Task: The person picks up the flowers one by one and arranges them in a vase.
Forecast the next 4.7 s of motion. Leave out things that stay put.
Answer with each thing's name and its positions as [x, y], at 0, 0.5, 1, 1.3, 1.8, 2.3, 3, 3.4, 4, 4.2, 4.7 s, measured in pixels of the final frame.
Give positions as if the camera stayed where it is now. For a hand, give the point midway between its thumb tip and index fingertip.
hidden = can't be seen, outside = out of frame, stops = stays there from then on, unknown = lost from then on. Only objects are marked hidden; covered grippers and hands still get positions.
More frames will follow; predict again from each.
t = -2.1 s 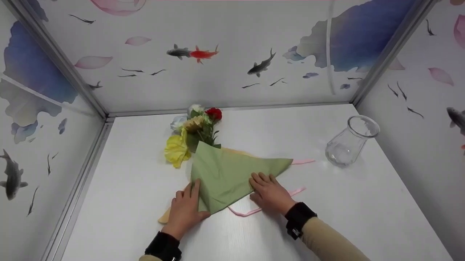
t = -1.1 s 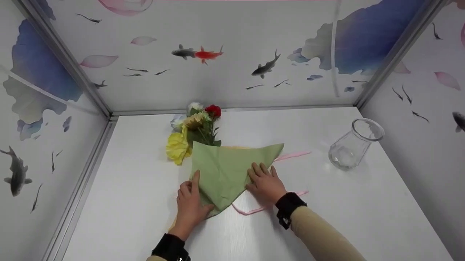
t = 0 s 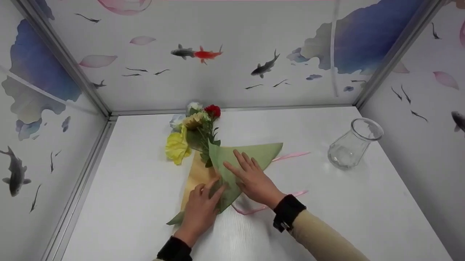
green and tan wrapping paper: [224, 177] [223, 178] [224, 179] [225, 179] [227, 179] [230, 180] [232, 184] [230, 185] [225, 182] stops
left hand: [226, 196] [233, 201] [218, 192] [209, 199] [210, 213] [206, 221] [209, 213] [204, 211] [199, 209] stops
right hand: [236, 173] [235, 172] [245, 174] [248, 175] [259, 183] [263, 192] [262, 202] [264, 206] [263, 215] [264, 217] [268, 228]

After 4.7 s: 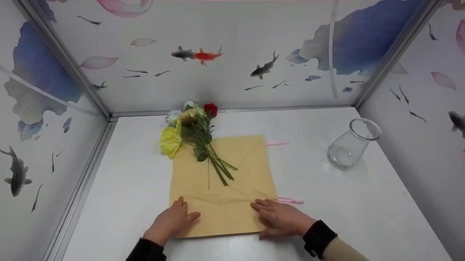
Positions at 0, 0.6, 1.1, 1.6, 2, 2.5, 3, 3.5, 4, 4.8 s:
left hand: [196, 209] [194, 210] [189, 211] [184, 211] [192, 205] [202, 207] stops
right hand: [268, 228] [268, 224] [264, 222] [259, 222] [258, 222] [259, 222] [258, 215] [304, 163] [363, 147] [363, 148]

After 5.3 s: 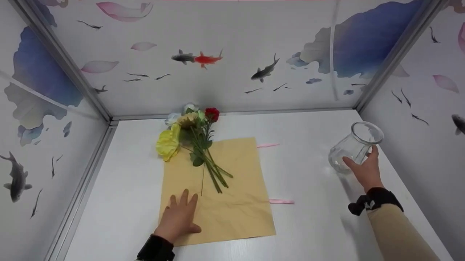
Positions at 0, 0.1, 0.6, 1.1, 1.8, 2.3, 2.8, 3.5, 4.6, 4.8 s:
clear glass vase: [354, 148] [354, 148] [350, 148] [343, 150] [309, 154] [296, 157] [285, 160] [277, 162] stops
right hand: [361, 150] [362, 150] [359, 148] [352, 149] [313, 155] [298, 158] [287, 163] [279, 166] stops

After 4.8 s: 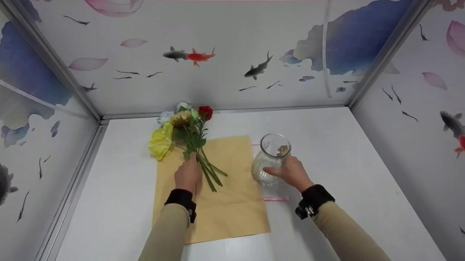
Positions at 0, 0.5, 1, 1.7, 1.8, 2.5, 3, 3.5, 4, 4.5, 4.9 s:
pale yellow sunflower: [191, 141] [190, 142] [188, 144] [189, 145] [189, 145] [191, 148] [193, 148] [198, 140] [199, 132] [203, 123] [203, 122]
left hand: [202, 161] [208, 162] [203, 163] [201, 162] [200, 162] [199, 158] [202, 157] [208, 147] [215, 140] [222, 133] [223, 129]

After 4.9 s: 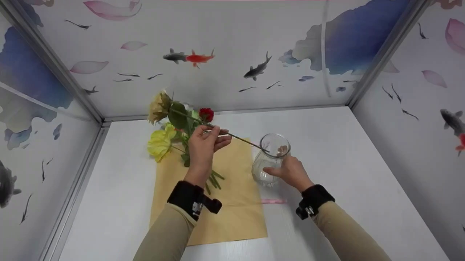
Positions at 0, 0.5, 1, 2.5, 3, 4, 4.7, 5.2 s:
pale yellow sunflower: [203, 123] [205, 120] [222, 119] [264, 124] [265, 127] stops
left hand: [222, 129] [228, 126] [240, 129] [268, 130] [264, 136] [234, 149] [214, 151] [207, 153]

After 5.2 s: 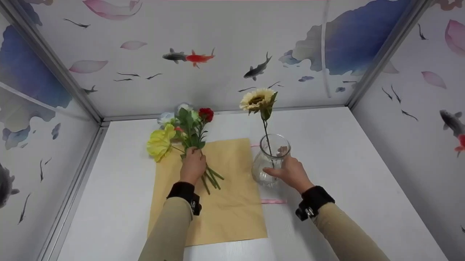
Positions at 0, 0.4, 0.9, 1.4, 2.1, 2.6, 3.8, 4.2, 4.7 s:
red carnation: [199, 141] [199, 141] [199, 141] [199, 142] [209, 149] [209, 150] [206, 146] [203, 142] [199, 132]
left hand: [207, 153] [205, 154] [206, 157] [207, 160] [211, 165] [205, 158] [202, 158] [201, 155] [198, 147]

